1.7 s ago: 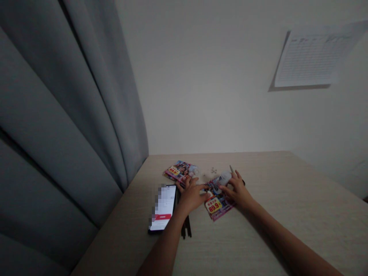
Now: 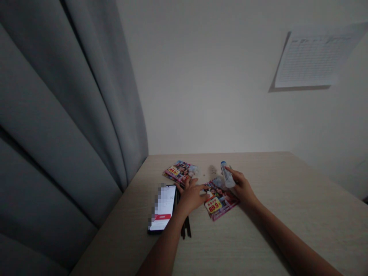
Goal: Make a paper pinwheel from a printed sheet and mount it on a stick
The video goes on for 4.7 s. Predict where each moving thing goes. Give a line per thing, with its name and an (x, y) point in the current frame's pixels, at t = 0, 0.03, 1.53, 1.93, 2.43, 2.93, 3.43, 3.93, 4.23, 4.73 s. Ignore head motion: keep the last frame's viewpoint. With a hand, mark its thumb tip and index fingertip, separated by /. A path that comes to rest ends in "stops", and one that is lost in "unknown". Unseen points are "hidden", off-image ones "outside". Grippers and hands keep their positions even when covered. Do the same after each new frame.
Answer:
colorful printed paper square: (219, 198) (219, 198) (219, 198) (217, 197) (214, 192) (214, 192) (214, 191) (213, 191) stops
left hand: (209, 195)/(208, 189) (209, 195)/(208, 189) (210, 195)/(208, 189) (209, 195)/(207, 190) (207, 192)/(202, 187) (207, 192)/(202, 188) (206, 192)/(202, 187) (206, 191)/(203, 187) (206, 191)/(203, 187) (206, 192)/(206, 182)

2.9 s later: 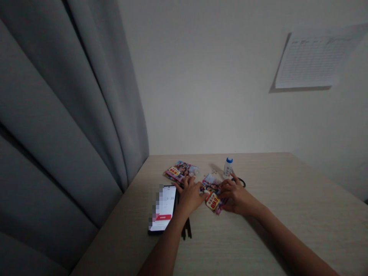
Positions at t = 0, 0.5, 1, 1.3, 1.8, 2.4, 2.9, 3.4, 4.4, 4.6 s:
left hand: (207, 193)/(203, 188) (207, 192)/(203, 188) (206, 192)/(203, 187) (207, 192)/(203, 187) (207, 193)/(206, 182) (208, 193)/(213, 190) (208, 194)/(213, 191) (208, 195)/(213, 192) (208, 195)/(213, 191) (208, 194)/(212, 189)
right hand: (222, 208)/(219, 202) (222, 208)/(218, 201) (223, 202)/(218, 202) (221, 199)/(220, 200) (220, 194)/(219, 191) (219, 194)/(217, 193) (219, 195)/(217, 194) stops

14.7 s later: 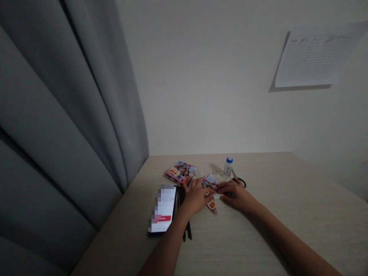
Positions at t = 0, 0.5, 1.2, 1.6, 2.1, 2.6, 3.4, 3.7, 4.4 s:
left hand: (213, 197)/(215, 193) (212, 194)/(213, 191) (212, 195)/(212, 194) (212, 195)/(211, 191) (212, 196)/(213, 192) (213, 194)/(213, 192) (211, 191)/(211, 188) (211, 193)/(212, 190) (210, 193)/(209, 187)

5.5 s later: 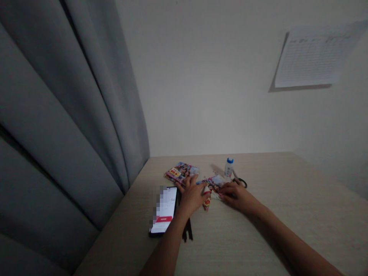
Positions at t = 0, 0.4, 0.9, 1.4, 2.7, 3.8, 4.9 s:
glue bottle with blue cap: (229, 168) (229, 168) (229, 168) (229, 168) (230, 166) (226, 180) (218, 184)
colorful printed paper square: (212, 189) (219, 200) stops
right hand: (221, 197)/(217, 196) (223, 195)/(217, 192) (226, 198)/(220, 195) (227, 189)/(223, 186) (238, 179)/(227, 169) (223, 185)/(224, 182) (217, 188)/(219, 187)

